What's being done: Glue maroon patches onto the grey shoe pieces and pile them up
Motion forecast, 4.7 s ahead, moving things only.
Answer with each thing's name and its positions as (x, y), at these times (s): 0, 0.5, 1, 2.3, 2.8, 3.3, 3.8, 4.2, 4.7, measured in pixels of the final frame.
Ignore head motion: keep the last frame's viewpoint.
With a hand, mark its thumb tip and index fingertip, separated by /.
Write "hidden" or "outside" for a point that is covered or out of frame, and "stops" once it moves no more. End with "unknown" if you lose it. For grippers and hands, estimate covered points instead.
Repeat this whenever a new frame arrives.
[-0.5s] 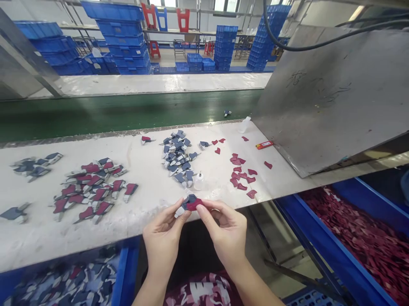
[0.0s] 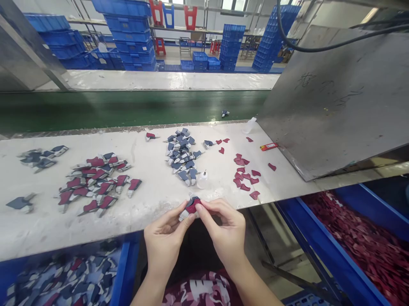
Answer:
translucent glue bottle: (203, 180) (203, 180) (203, 180) (203, 180) (203, 180) (203, 180) (203, 180) (208, 187) (215, 196)
grey shoe piece: (191, 206) (193, 206) (201, 208) (192, 210) (188, 207) (158, 197) hidden hidden hidden
maroon patch: (192, 207) (198, 207) (203, 214) (194, 208) (191, 212) (160, 196) hidden hidden hidden
grey shoe piece: (225, 113) (225, 113) (225, 113) (225, 113) (225, 113) (225, 113) (225, 113) (156, 111) (162, 126)
left hand: (194, 214)/(186, 202) (192, 215)/(187, 204) (201, 218)/(197, 207) (194, 219)/(194, 204) (189, 212)/(189, 204) (153, 199)/(154, 195) (80, 129)/(85, 131) (156, 117)/(152, 114) (157, 127)/(161, 131)
right hand: (199, 207)/(197, 206) (201, 210)/(200, 202) (207, 206)/(199, 205) (202, 200)/(194, 209) (192, 207)/(188, 209) (191, 207)/(186, 200) (197, 196)/(191, 189) unknown

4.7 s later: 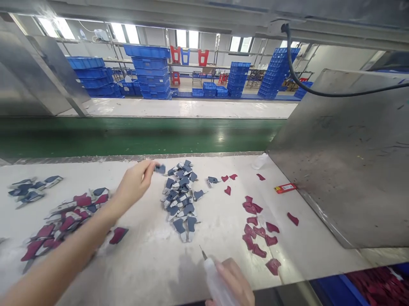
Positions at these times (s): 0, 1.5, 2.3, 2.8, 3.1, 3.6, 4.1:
translucent glue bottle: (219, 284) (205, 293) (201, 298) (194, 295) (198, 297) (211, 298) (207, 252)
grey shoe piece: (160, 168) (175, 265) stops
left hand: (155, 167)/(160, 168) (176, 270)/(173, 264) (178, 271)/(172, 265) (175, 269)/(172, 266) (175, 269)/(172, 265) stops
right hand: (210, 295)/(217, 265) (194, 273)/(197, 265) (190, 277)/(193, 270) (184, 277)/(187, 268) (189, 278)/(189, 272) (204, 274)/(203, 272) (204, 248)/(218, 238)

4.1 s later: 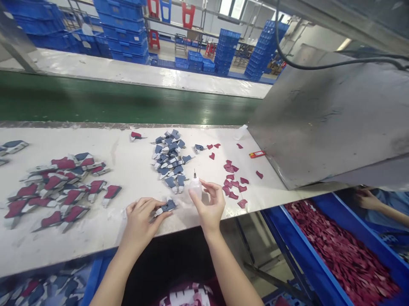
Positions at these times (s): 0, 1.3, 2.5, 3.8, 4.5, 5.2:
grey shoe piece: (167, 207) (171, 215) (180, 223) (188, 227) stops
maroon patch: hidden (211, 203) (182, 224) (192, 233) hidden hidden
left hand: (171, 212)/(165, 208) (171, 223)/(167, 211) (176, 233)/(179, 216) (188, 237)/(188, 222) (184, 239)/(185, 228) (181, 236)/(184, 225)
right hand: (192, 191)/(203, 185) (208, 205)/(205, 202) (185, 221)/(189, 224) (199, 226)/(189, 221) (195, 232)/(187, 226) (192, 227)/(186, 225)

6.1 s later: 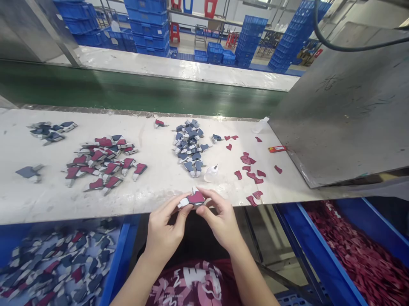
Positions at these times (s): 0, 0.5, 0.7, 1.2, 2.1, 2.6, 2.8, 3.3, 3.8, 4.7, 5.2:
translucent glue bottle: (211, 173) (211, 173) (211, 173) (211, 173) (211, 173) (211, 173) (211, 173) (226, 188) (217, 190) stops
grey shoe piece: (194, 200) (194, 211) (194, 213) (194, 210) (188, 200) (162, 190) (152, 186) (127, 176) stops
maroon patch: (196, 198) (191, 209) (193, 210) (197, 208) (190, 205) hidden hidden hidden hidden hidden hidden
grey shoe piece: (190, 167) (190, 167) (190, 167) (190, 167) (190, 167) (190, 167) (190, 167) (193, 170) (188, 183) stops
left hand: (188, 207)/(193, 196) (190, 212)/(196, 206) (191, 213)/(195, 205) (192, 213)/(193, 195) (187, 202)/(181, 184) (138, 177)/(133, 163) (165, 171)/(172, 161) (189, 172)/(197, 168) (181, 190)/(185, 177) (186, 187)/(186, 183) (185, 186)/(186, 184)
right hand: (194, 207)/(195, 189) (193, 216)/(194, 210) (195, 217)/(196, 212) (196, 213)/(200, 215) (196, 200)/(188, 198) (199, 196)/(198, 183) (209, 187)/(207, 177) (213, 187)/(224, 171) (206, 187)/(211, 180) stops

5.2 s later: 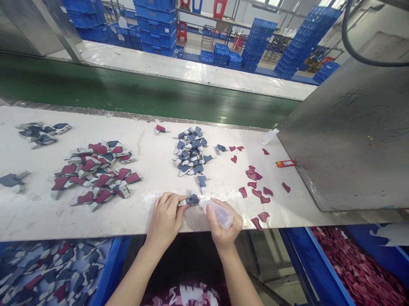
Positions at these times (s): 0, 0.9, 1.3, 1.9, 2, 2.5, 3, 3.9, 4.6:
translucent glue bottle: (219, 213) (227, 220) (214, 215) (215, 216) (217, 217) (230, 220) (217, 189) (214, 194) (214, 194)
grey shoe piece: (190, 201) (191, 200) (189, 200) (191, 201) (191, 200) (190, 201) (186, 196) (182, 204) (195, 220)
maroon patch: hidden hidden hidden hidden hidden hidden hidden (245, 191) (200, 226)
left hand: (185, 204)/(186, 201) (184, 203)/(185, 202) (183, 204)/(186, 202) (183, 204)/(185, 202) (183, 203)/(185, 202) (184, 203)/(185, 202) (184, 201)/(181, 197) (181, 212)/(175, 200) (193, 231)/(189, 223)
right hand: (209, 206)/(211, 201) (217, 210)/(216, 207) (204, 208)/(205, 204) (207, 209)/(205, 207) (209, 209)/(207, 208) (224, 209)/(220, 208) (207, 192)/(220, 182) (243, 190)/(242, 189) (207, 227)/(206, 222)

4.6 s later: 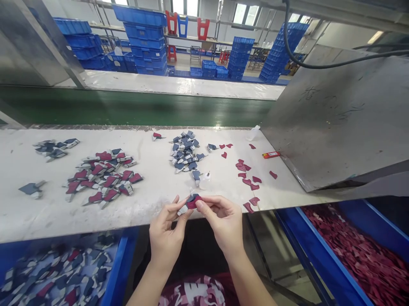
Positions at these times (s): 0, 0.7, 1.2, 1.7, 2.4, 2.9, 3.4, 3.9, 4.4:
grey shoe piece: (190, 202) (192, 206) (197, 208) (194, 208) (195, 208) (195, 208) (193, 206) (196, 206) (198, 219)
maroon patch: (193, 203) (197, 208) (200, 214) hidden hidden hidden (198, 211) (196, 209) (197, 215)
left hand: (189, 211)/(186, 206) (191, 212)/(185, 204) (193, 216)/(194, 205) (191, 213)/(193, 204) (193, 212)/(194, 202) (194, 213)/(195, 203) (191, 211)/(191, 203) (191, 214)/(196, 201) (196, 219)/(202, 211)
right hand: (198, 202)/(198, 200) (203, 204)/(199, 201) (206, 208)/(198, 204) (202, 211)/(193, 201) (199, 213)/(194, 197) (202, 213)/(194, 201) (197, 212)/(192, 200) (199, 204)/(194, 199) (200, 219)/(198, 215)

